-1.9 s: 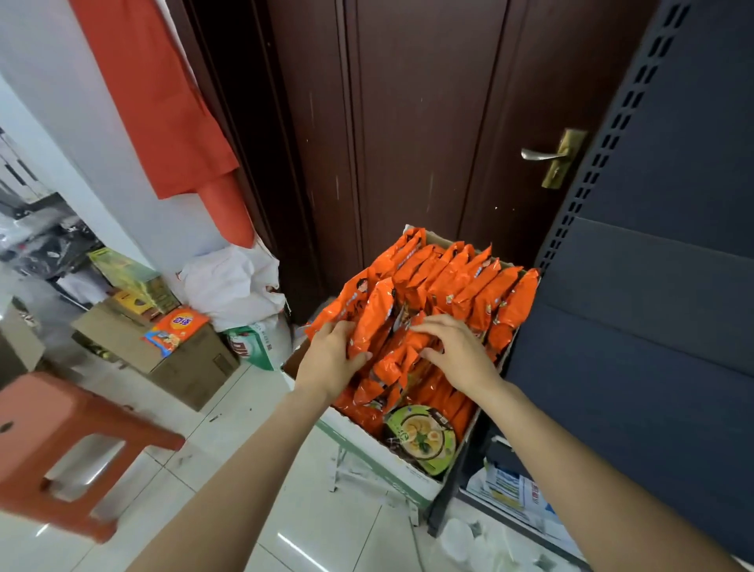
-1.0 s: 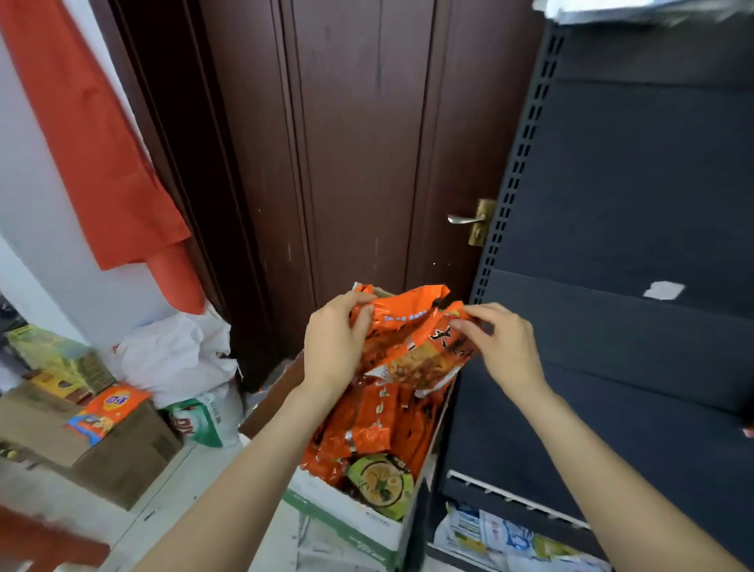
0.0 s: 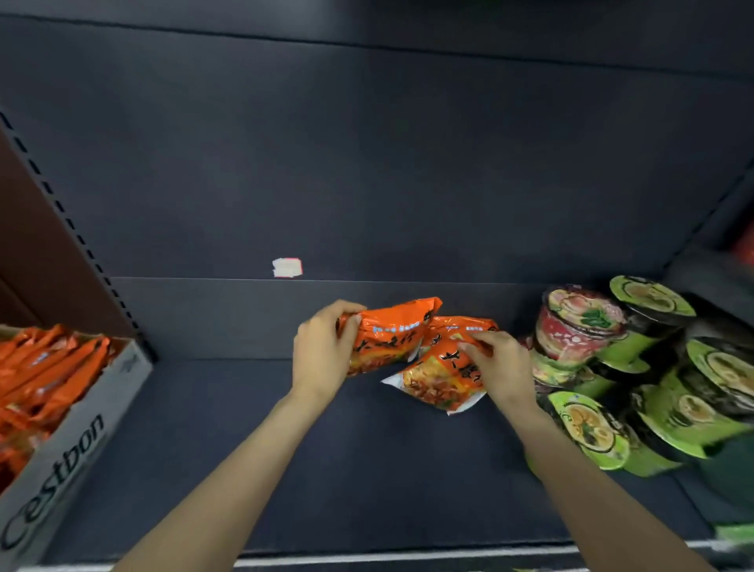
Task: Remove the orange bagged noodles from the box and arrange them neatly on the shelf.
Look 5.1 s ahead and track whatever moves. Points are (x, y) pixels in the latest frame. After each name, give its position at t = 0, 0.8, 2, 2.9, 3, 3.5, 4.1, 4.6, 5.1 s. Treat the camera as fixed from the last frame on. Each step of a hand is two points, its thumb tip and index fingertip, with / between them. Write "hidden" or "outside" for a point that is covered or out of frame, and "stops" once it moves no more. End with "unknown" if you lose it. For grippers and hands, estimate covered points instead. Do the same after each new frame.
orange noodle packet: (391, 335) (391, 324) (456, 390) (450, 389) (443, 386) (459, 368) stops
orange noodle packet: (442, 375) (447, 359) (458, 343) stops
orange noodle packet: hidden hidden hidden hidden hidden hidden outside outside (30, 351)
left hand: (353, 313)/(365, 309) (360, 303)/(371, 300) (430, 380)/(437, 329) (431, 357)/(429, 331) (419, 351)/(420, 332) (131, 386)/(137, 374) outside outside outside
right hand: (462, 343)/(469, 331) (465, 335)/(476, 313) (487, 383)/(492, 355) (471, 371)/(475, 346) (456, 359)/(458, 337) (199, 381)/(192, 373) outside outside/(13, 351) (59, 291)/(72, 300)

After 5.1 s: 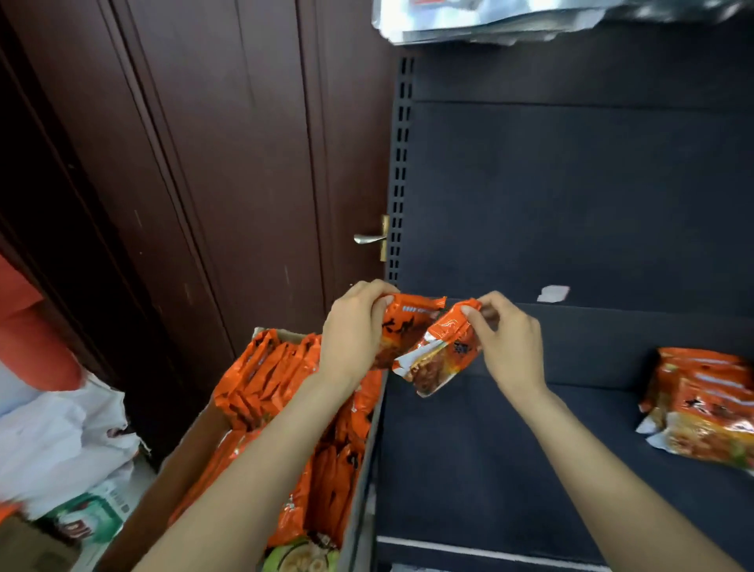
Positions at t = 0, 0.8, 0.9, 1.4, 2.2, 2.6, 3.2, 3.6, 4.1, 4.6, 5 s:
orange noodle packet: (404, 324) (749, 422) (748, 416) (744, 402) outside outside outside outside outside stops
orange noodle packet: (442, 351) outside (753, 456) (735, 443) (730, 412) stops
left hand: (385, 294)/(398, 292) (718, 373)/(721, 371) (717, 370)/(723, 369) (713, 366)/(717, 364) outside outside/(751, 402) (750, 444)/(752, 415) (746, 426)/(739, 400) (589, 420)/(582, 407) (294, 418)/(296, 402) (285, 403)/(283, 377)
right hand: (463, 305)/(469, 313) outside outside outside outside outside outside outside (627, 425)/(610, 411) (354, 410)/(351, 390) (336, 416)/(327, 388)

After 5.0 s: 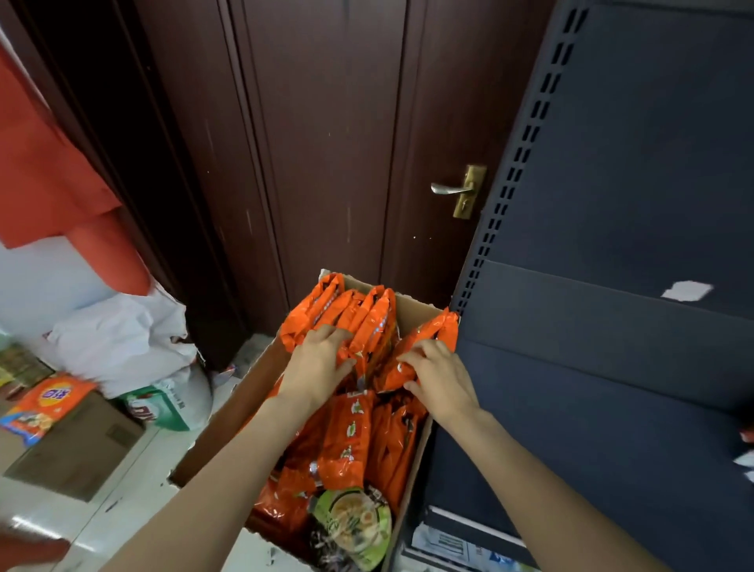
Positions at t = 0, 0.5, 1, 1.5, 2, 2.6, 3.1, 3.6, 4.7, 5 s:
orange noodle packet: hidden (351, 324) (381, 324) (566, 358) outside outside outside outside outside outside
orange noodle packet: (412, 350) (400, 349) (417, 340) (598, 384) outside outside outside stops
left hand: (353, 355)/(351, 328) (356, 338)/(354, 332) (369, 290)/(375, 294) (554, 320)/(564, 324) outside outside outside outside outside outside
right hand: (402, 379)/(395, 348) (416, 326)/(412, 320) (449, 303)/(445, 294) (669, 366)/(663, 359) outside outside outside outside outside outside

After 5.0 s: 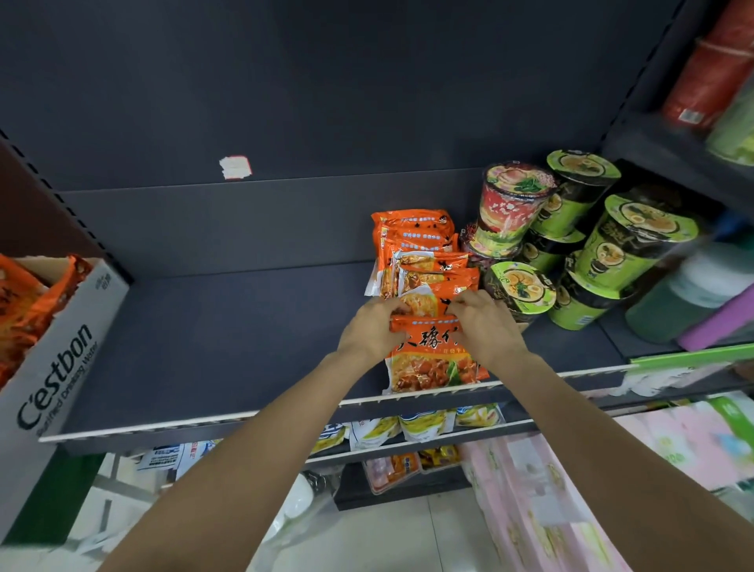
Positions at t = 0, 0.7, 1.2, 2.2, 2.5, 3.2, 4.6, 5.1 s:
orange noodle packet: (431, 354) (405, 344) stops
orange noodle packet: hidden hidden hidden outside outside (121, 253) (266, 263) (270, 263)
orange noodle packet: hidden hidden hidden outside outside (144, 253) (331, 249) (331, 251)
left hand: (405, 332)/(409, 309) (192, 288)/(192, 281) outside outside outside outside (228, 197)/(239, 194) (229, 201)/(240, 198)
right hand: (451, 327)/(446, 304) (250, 297)/(239, 282) outside outside outside (96, 192)/(112, 199) (329, 222)/(340, 201) unknown

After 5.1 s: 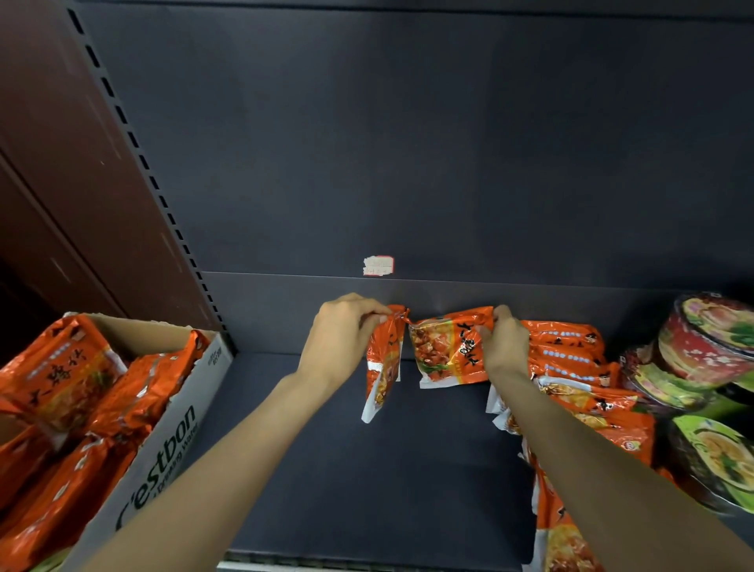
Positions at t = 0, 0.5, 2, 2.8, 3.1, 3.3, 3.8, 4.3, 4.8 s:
orange noodle packet: (384, 360) (375, 368) (461, 357) stops
orange noodle packet: (452, 354) (453, 357) (467, 327) stops
orange noodle packet: (61, 375) (61, 375) (61, 375) (67, 356) (63, 369) (62, 368) (63, 313) (255, 350) (370, 382)
orange noodle packet: (188, 354) (188, 354) (188, 354) (162, 356) (111, 381) (108, 384) (108, 356) (308, 387) (457, 399)
left hand: (381, 313)/(390, 308) (364, 316)/(379, 321) (266, 333)/(269, 324) (24, 390)/(23, 351) (3, 398)/(7, 357) (1, 392)/(1, 378) outside (207, 309)/(216, 310) (342, 345)/(353, 347)

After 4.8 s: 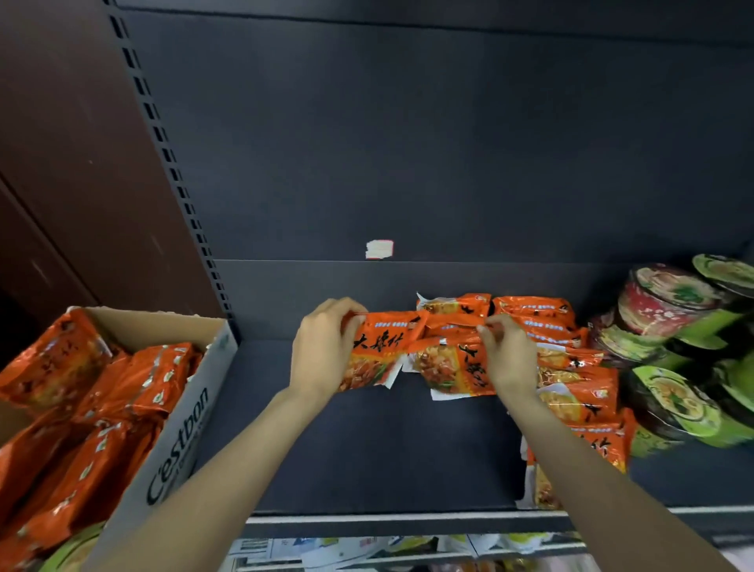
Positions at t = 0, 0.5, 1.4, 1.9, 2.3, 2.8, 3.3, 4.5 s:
orange noodle packet: (379, 349) (397, 326) (470, 394) stops
orange noodle packet: (454, 366) (459, 362) (465, 340) stops
orange noodle packet: (57, 360) (57, 360) (57, 360) (57, 360) (57, 360) (70, 360) (105, 364) (155, 309)
orange noodle packet: (147, 381) (147, 381) (147, 381) (147, 381) (147, 381) (153, 371) (170, 378) (234, 310)
left hand: (357, 314)/(367, 316) (364, 297)/(375, 298) (440, 364)/(445, 359) (380, 340)/(381, 324) (123, 365)/(128, 355) outside (33, 379)/(60, 360) (67, 301)/(75, 293)
right hand: (482, 323)/(485, 322) (468, 354)/(481, 311) (503, 377)/(506, 343) (415, 355)/(411, 332) (193, 363)/(187, 347) (96, 395)/(108, 365) (123, 411)/(139, 367) (201, 300)/(203, 295)

